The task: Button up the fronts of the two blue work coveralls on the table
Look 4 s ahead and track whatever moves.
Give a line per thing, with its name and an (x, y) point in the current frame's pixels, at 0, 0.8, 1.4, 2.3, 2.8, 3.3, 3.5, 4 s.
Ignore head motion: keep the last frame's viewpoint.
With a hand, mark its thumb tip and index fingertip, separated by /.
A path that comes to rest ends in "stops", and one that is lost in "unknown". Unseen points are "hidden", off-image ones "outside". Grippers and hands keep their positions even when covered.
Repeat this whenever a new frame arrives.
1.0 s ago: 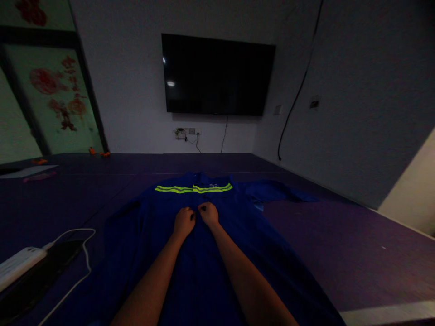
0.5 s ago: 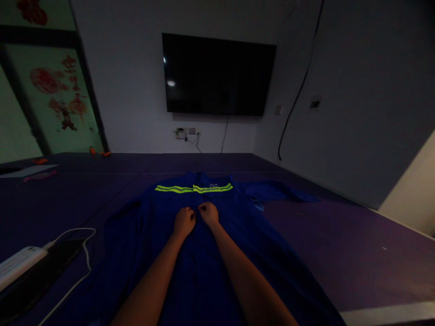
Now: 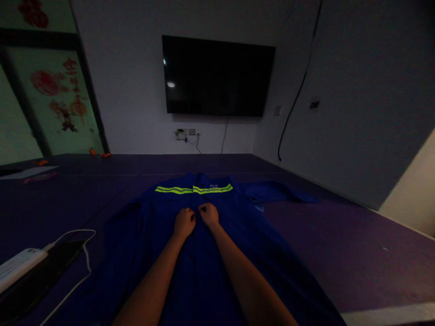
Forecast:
left hand: (194, 216)/(195, 220) (194, 215)/(195, 220) (194, 215)/(195, 220) (194, 216)/(196, 213) (194, 216)/(195, 213) (194, 216)/(196, 210) (194, 216)/(197, 213) (195, 216)/(197, 214)

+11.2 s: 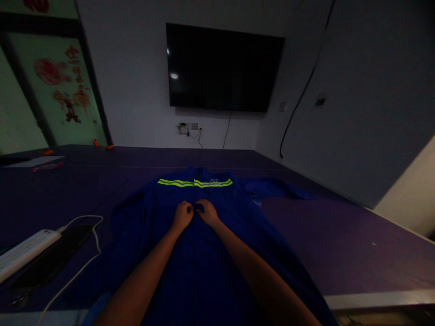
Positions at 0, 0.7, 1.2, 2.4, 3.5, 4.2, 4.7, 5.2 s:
left hand: (191, 209)/(194, 211) (193, 232)/(195, 232) (196, 234)/(201, 231) (194, 232)/(197, 233) (194, 230)/(196, 228) (192, 229)/(196, 228) (195, 226)/(197, 220) (194, 227)/(197, 221)
right hand: (199, 211)/(195, 204) (202, 230)/(201, 230) (197, 231)/(202, 234) (201, 230)/(201, 231) stops

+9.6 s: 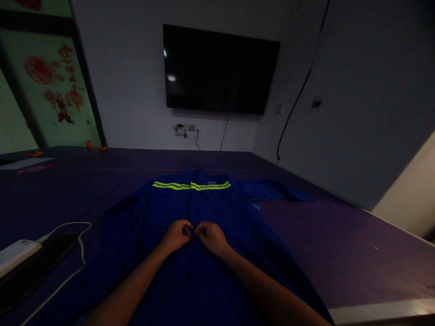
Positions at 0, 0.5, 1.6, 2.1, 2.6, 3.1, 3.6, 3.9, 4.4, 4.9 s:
dark blue work coverall with neon stripes: (195, 232) (195, 232) (195, 231) (195, 230) (194, 231) (194, 231) (194, 235) (195, 238) stops
left hand: (190, 238)/(194, 231) (194, 240)/(195, 230) (192, 238)/(197, 230) (190, 232)/(194, 227) (190, 230)/(193, 224) (191, 231)/(194, 225) (187, 257)/(189, 262) (185, 278)/(192, 274) (201, 285)/(199, 276) (192, 285)/(196, 282)
right hand: (197, 232)/(195, 233) (196, 233)/(195, 234) (197, 230)/(195, 234) (199, 234)/(195, 235) (198, 235)/(194, 237) (197, 238)/(193, 233) (196, 259)/(199, 264) (188, 287)/(199, 278) (213, 285)/(213, 290) (207, 278)/(204, 283)

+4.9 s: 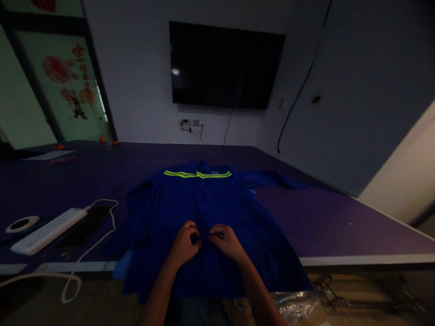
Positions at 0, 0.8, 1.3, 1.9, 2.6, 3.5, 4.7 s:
left hand: (199, 242)/(203, 240) (199, 235)/(200, 236) (197, 236)/(199, 236) (199, 235)/(198, 230) (196, 239)/(198, 230) (199, 237)/(200, 231) (200, 234)/(199, 227)
right hand: (210, 238)/(208, 240) (205, 237)/(202, 239) (200, 241)/(202, 239) (201, 242)/(202, 242) (201, 243)/(202, 243) (206, 237)/(203, 231) (204, 242)/(200, 235)

